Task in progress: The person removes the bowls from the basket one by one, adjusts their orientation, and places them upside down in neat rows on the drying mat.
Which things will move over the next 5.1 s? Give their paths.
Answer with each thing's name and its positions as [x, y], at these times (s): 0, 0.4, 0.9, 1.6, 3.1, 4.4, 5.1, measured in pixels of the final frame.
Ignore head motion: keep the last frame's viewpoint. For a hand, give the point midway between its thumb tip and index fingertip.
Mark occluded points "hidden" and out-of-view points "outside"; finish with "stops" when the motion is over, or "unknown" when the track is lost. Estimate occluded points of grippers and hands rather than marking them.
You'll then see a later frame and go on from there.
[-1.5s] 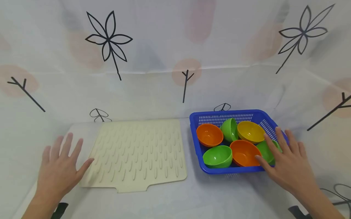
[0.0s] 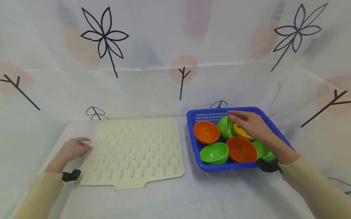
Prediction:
orange plastic bowl: [207, 133] [207, 133] [207, 133] [207, 133] [207, 123] [192, 138] [177, 153]
left hand: [93, 146] [92, 148] [93, 149] [93, 149] [94, 149] [111, 138] [155, 151]
right hand: [235, 116] [221, 115] [211, 121] [213, 122] [220, 115] [208, 130] [193, 141]

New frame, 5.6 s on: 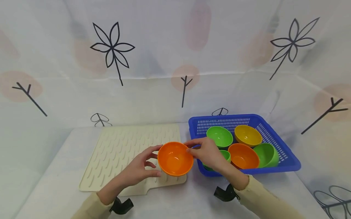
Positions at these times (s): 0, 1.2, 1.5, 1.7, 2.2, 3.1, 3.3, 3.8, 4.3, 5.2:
orange plastic bowl: [175, 159] [171, 156] [170, 157] [169, 156] [166, 150] [167, 152] [167, 153] [167, 155] [167, 155] [154, 149]
left hand: [168, 160] [166, 157] [166, 158] [166, 158] [163, 155] [166, 158] [167, 159] [168, 157] [167, 155] [156, 150]
right hand: [191, 149] [190, 149] [189, 151] [189, 151] [190, 149] [183, 150] [183, 151] [182, 152] [182, 153] [170, 150]

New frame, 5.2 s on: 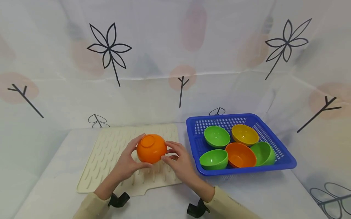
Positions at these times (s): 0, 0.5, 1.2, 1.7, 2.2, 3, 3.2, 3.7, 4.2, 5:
orange plastic bowl: [151, 149] [143, 144] [127, 139] [119, 138] [115, 136] [113, 137] stops
left hand: [154, 150] [144, 144] [129, 138] [120, 134] [115, 131] stops
right hand: [167, 150] [155, 143] [142, 142] [133, 142] [129, 142] [129, 142] [130, 140] [139, 130] [163, 117] [222, 116]

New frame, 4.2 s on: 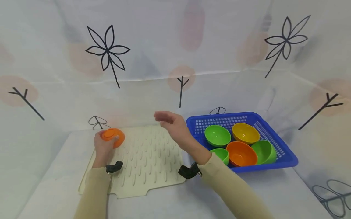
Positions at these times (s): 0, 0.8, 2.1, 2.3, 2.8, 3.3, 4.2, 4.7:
green plastic bowl: [218, 136] [218, 136] [218, 136] [219, 136] [220, 135] [220, 129] [213, 124] [200, 129]
right hand: [163, 118] [222, 116] [229, 128] [230, 127] [232, 126] [233, 122] [228, 118] [215, 122]

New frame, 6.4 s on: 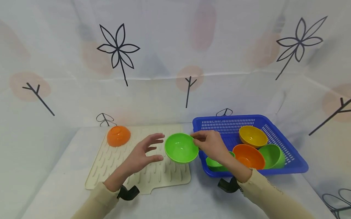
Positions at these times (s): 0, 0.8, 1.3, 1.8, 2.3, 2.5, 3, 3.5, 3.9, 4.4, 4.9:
green plastic bowl: [182, 148] [180, 149] [177, 146] [175, 146] [173, 144] [173, 144] [173, 144] [172, 146] [171, 150] [169, 150] [168, 149]
left hand: [168, 146] [176, 150] [172, 149] stops
right hand: [197, 139] [196, 140] [194, 138] [193, 140] [190, 138] [190, 138] [189, 137] [188, 140] [187, 143] [187, 144] [182, 147]

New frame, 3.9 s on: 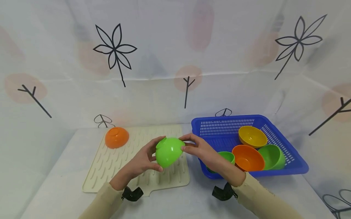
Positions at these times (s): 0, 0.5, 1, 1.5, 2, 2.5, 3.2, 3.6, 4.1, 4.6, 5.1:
green plastic bowl: [169, 151] [167, 152] [166, 151] [165, 150] [161, 147] [157, 139] [149, 136] [145, 135] stops
left hand: [171, 153] [169, 152] [168, 151] [167, 150] [163, 146] [159, 138] [151, 133] [147, 130] stops
right hand: [185, 144] [186, 145] [181, 149] [177, 148] [175, 146] [171, 140] [160, 139] [154, 140] [155, 141] [157, 139] [164, 136]

